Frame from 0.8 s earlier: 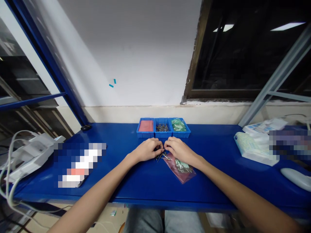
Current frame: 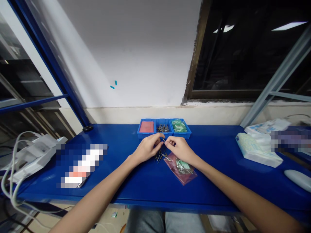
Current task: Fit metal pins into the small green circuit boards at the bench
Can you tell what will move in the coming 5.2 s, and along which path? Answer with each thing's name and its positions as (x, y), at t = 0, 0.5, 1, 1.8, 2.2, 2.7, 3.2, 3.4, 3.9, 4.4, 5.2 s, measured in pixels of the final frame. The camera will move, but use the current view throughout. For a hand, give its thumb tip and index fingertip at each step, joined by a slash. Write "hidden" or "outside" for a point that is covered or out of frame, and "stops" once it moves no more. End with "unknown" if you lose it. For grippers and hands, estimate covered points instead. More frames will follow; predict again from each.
left hand: (162, 143)/(165, 139) (162, 141)/(163, 140) (164, 140)/(164, 137) (165, 142)/(164, 141) (163, 142)/(167, 140) (163, 142)/(164, 141) (164, 142)/(166, 136) (163, 141)/(167, 140) (162, 141)/(165, 140) (163, 141)/(164, 136) (160, 146)/(161, 146)
right hand: (166, 142)/(167, 148) (165, 140)/(165, 144) (164, 142)/(164, 143) (164, 144)/(162, 145) (164, 145)/(166, 149) (165, 139)/(166, 144) (163, 144)/(163, 146) (165, 143)/(165, 146) (166, 141)/(164, 140) (168, 138)/(166, 141) (166, 151)/(166, 150)

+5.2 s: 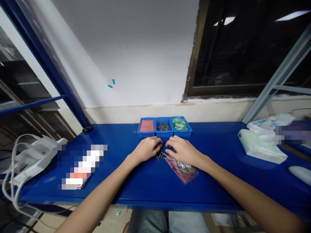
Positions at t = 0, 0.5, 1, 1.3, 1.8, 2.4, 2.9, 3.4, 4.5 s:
small brass pin: hidden hidden hidden (158, 150) (158, 146) (161, 143) (164, 140) (165, 139) hidden
left hand: (161, 145)/(162, 145) (161, 149)/(163, 147) (162, 150)/(163, 150) (161, 149)/(162, 149) (160, 145)/(163, 143) (164, 138)/(164, 136) (164, 142)/(168, 140) stops
right hand: (167, 150)/(167, 149) (166, 151)/(167, 150) (166, 150)/(169, 152) (166, 150)/(169, 152) (166, 148)/(168, 151) (164, 143)/(163, 146) (166, 141)/(167, 146) (167, 139)/(165, 139) (167, 139)/(166, 141)

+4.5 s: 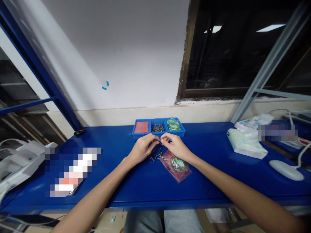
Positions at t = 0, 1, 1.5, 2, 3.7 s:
right hand: (162, 140)/(161, 142) (162, 141)/(161, 144) (161, 142)/(160, 143) (162, 140)/(160, 143) (177, 112)/(174, 109)

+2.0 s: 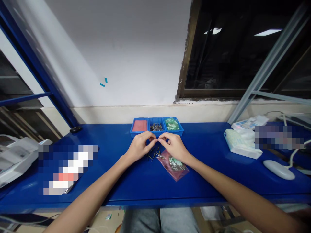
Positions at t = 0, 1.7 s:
right hand: (160, 139)/(158, 142) (176, 111)/(173, 108)

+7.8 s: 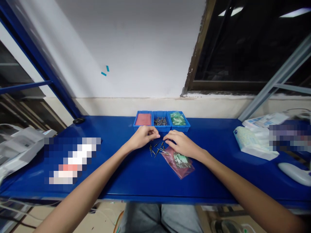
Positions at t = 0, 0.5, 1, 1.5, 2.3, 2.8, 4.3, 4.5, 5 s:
thin silver pin: hidden (160, 144) (162, 141) (163, 136) (163, 134) (164, 135) (166, 135) hidden hidden
left hand: (161, 136)/(158, 137) (158, 131)/(158, 139) (158, 133)/(159, 139) (159, 138)/(159, 138) (156, 135)/(158, 133) (161, 135)/(163, 135) stops
right hand: (168, 141)/(163, 141) (164, 143)/(161, 144) (167, 137)/(166, 141) (169, 134)/(167, 137) (170, 133)/(169, 136) (168, 134)/(167, 137) (167, 138)/(168, 142) (165, 139)/(166, 143) (166, 137)/(164, 139)

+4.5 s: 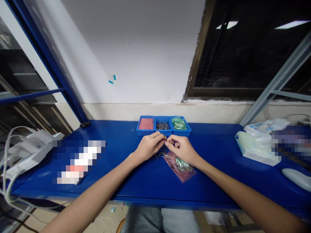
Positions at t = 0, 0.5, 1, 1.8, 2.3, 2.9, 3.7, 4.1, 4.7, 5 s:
left hand: (165, 141)/(167, 140) (167, 139)/(165, 139) (155, 132)/(157, 131) (159, 140)/(162, 140) (159, 140)/(162, 140) (159, 140)/(162, 140) (159, 141)/(162, 141) (159, 140)/(162, 141) (163, 142)/(163, 142) (163, 140)/(164, 139)
right hand: (167, 142)/(168, 146) (167, 140)/(166, 142) (168, 128)/(166, 129) (165, 149)/(164, 152) (165, 149)/(166, 152) (166, 149)/(165, 151) (169, 150)/(166, 150) (172, 146)/(168, 146) (168, 140)/(167, 142) (168, 140)/(167, 142)

